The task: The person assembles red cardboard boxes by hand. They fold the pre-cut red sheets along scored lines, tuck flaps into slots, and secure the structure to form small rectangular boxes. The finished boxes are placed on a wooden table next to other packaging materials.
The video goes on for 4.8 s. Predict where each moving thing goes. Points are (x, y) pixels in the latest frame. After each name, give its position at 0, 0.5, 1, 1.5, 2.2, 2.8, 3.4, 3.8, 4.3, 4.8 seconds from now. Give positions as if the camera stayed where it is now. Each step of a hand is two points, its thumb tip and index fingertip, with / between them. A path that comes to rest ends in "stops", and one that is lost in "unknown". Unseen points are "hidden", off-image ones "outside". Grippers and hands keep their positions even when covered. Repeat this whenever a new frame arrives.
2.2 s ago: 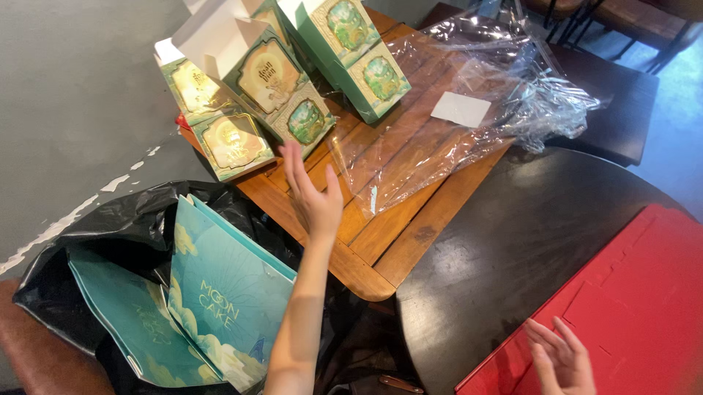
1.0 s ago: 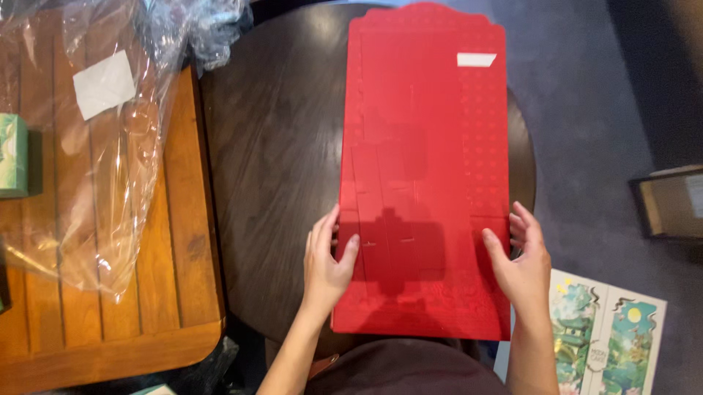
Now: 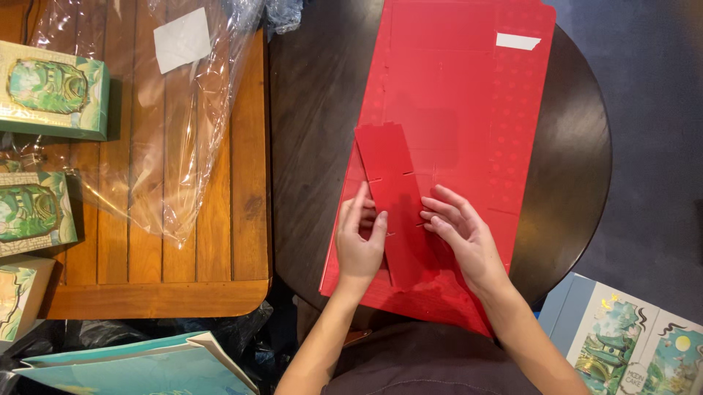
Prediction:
narrow red slotted divider strip: (393, 203) (419, 202) (427, 200) (431, 197) (423, 200) (442, 191) (444, 200) (442, 204) (426, 193) (383, 209)
left hand: (385, 212)/(368, 180) (415, 224)/(402, 185) (411, 215)/(403, 181) (430, 222)/(420, 195) (423, 215)/(418, 191) (442, 228)/(434, 197) (427, 230)/(433, 222) (429, 230)/(420, 198) (434, 224)/(397, 172) (402, 214)/(383, 191)
right hand: (437, 218)/(437, 188) (417, 240)/(436, 194) (433, 236)/(439, 193) (440, 237)/(443, 200) (433, 239)/(440, 196) (438, 241)/(449, 198) (425, 255)/(450, 201) (430, 243)/(424, 219) (408, 263)/(409, 229) (411, 257)/(401, 250)

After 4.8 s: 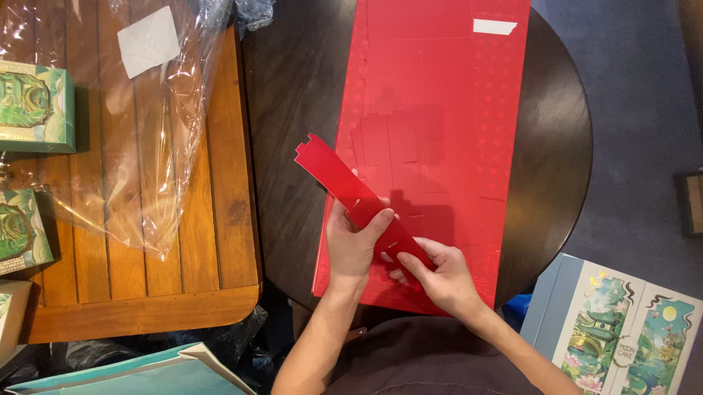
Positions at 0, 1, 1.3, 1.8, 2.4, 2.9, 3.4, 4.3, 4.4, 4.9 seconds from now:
narrow red slotted divider strip: (368, 211) (357, 212) (353, 212) (360, 222) (374, 275) (394, 300) (210, 202) (186, 207) stops
narrow red slotted divider strip: (391, 178) (391, 178) (391, 178) (391, 178) (391, 178) (391, 178) (391, 178) (388, 190) (386, 189) (399, 214)
left hand: (388, 213)/(368, 190) (356, 192)/(359, 186) (345, 187)/(349, 185) (312, 161)/(316, 157) (403, 290)/(386, 266) (379, 313)/(357, 297) (187, 226)/(161, 211) (422, 258)/(378, 212) (421, 257)/(378, 211) (419, 244)/(387, 178)
right hand: (401, 255)/(391, 248) (394, 253)/(383, 252) (395, 253)/(386, 253) (403, 257)/(392, 255) (424, 282)/(417, 270) (460, 293)/(454, 281) (404, 182)/(409, 142) (379, 139)/(398, 108) (377, 130)/(388, 99) (463, 207)/(466, 165)

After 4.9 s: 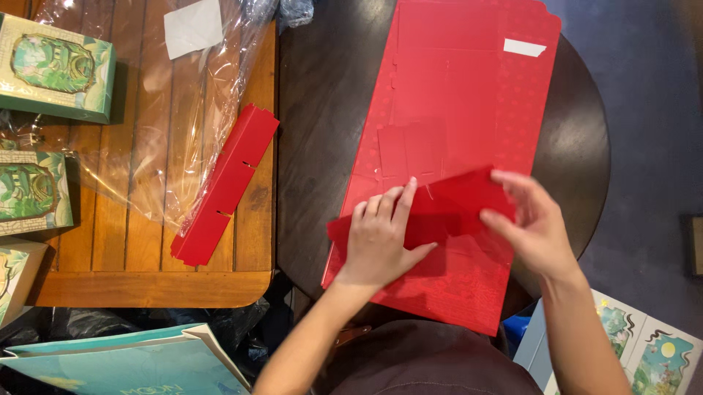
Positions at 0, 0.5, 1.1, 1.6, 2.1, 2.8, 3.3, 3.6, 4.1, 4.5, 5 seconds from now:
narrow red slotted divider strip: (423, 214) (411, 227) (408, 243) (417, 276) (398, 278) (208, 188) (240, 205) stops
narrow red slotted divider strip: (411, 159) (411, 159) (411, 159) (411, 159) (411, 159) (411, 159) (383, 201) (395, 203) (392, 203) (401, 236) (399, 226)
left hand: (435, 248)/(411, 178) (395, 230)/(415, 203) (399, 253)/(412, 229) (382, 281)/(390, 267) (314, 312)/(288, 314) (180, 244)/(155, 266) (414, 255)/(366, 204) (406, 260)/(366, 205) (411, 235)/(369, 180) (383, 264)/(405, 193) (377, 232)/(399, 204)
right hand: (483, 216)/(491, 175) (475, 250)/(478, 193) (455, 263)/(439, 234) (467, 293)/(443, 260) (478, 254)/(482, 260) (411, 172)/(401, 110) (406, 159)/(422, 124) (413, 158)/(436, 130) (461, 178)/(468, 134) (481, 249)/(468, 217) (473, 243)/(476, 198)

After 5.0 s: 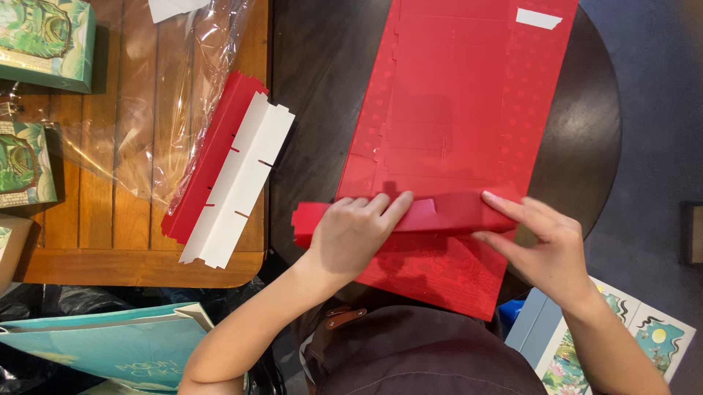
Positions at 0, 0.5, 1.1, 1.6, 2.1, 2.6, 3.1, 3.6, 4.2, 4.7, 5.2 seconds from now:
narrow red slotted divider strip: (404, 217) (389, 236) (398, 259) (302, 186) (158, 141) stops
wide red and white tabbed cardboard insert: (442, 132) (442, 132) (442, 132) (442, 132) (446, 121) (434, 116) (433, 213) (428, 205) outside (426, 151) (428, 147)
left hand: (379, 222)/(403, 194) (401, 244)/(406, 225) (336, 274)/(356, 244) (216, 258)/(215, 263) (125, 198)/(105, 204) (372, 236)/(356, 206) (468, 221)/(464, 136) (430, 133)/(434, 101) (522, 67)/(534, 42) (381, 240)/(397, 225) (398, 168)/(391, 157)
right hand: (478, 237)/(484, 190) (444, 252)/(428, 232) (478, 264)/(459, 241) (529, 132)/(520, 142) (441, 46)/outside (457, 21)/outside (605, 110)/(538, 119) (602, 207)/(544, 165) outside (475, 246)/(461, 228) (482, 171)/(491, 138)

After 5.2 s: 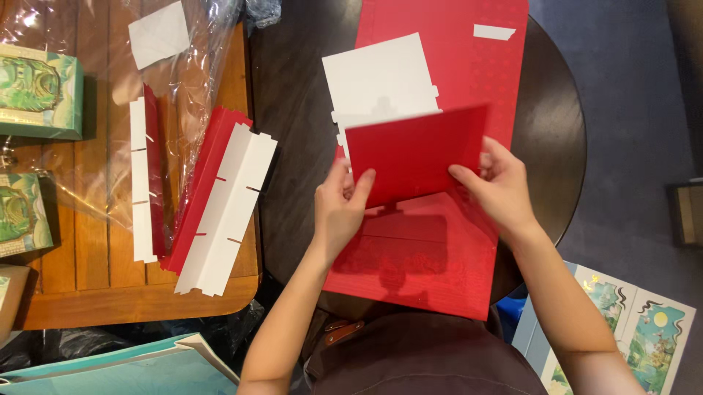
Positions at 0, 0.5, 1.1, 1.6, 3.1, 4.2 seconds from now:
wide red and white tabbed cardboard insert: (401, 154) (394, 133) (392, 133) (417, 114) (415, 180) (415, 183)
left hand: (374, 177)/(366, 167) (397, 208)/(401, 182) (390, 196)/(393, 182) (369, 176)/(369, 164) (373, 182)/(370, 161) (377, 195)/(379, 191)
right hand: (454, 170)/(458, 138) (438, 176)/(471, 124) (436, 189)/(427, 175) (458, 170)/(540, 79) (453, 190)/(441, 177) (464, 186)/(489, 142)

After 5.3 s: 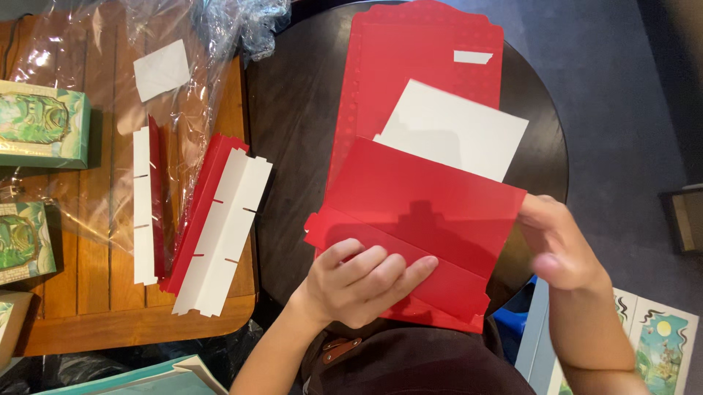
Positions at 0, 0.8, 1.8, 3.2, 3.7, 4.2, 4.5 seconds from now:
wide red and white tabbed cardboard insert: (423, 208) (419, 212) (432, 204) (410, 254) (407, 260) (407, 251) (404, 238)
left hand: (404, 265)/(430, 254) (397, 246)/(396, 240) (387, 209)/(379, 171) (376, 199)/(378, 190) (371, 244)/(376, 210) (389, 232)/(390, 199) (345, 230)/(326, 196)
right hand: (518, 259)/(477, 200) (472, 264)/(436, 226) (490, 187)/(474, 171) (428, 195)/(423, 185) (430, 258)/(421, 203) (410, 241)/(403, 198) (463, 230)/(488, 179)

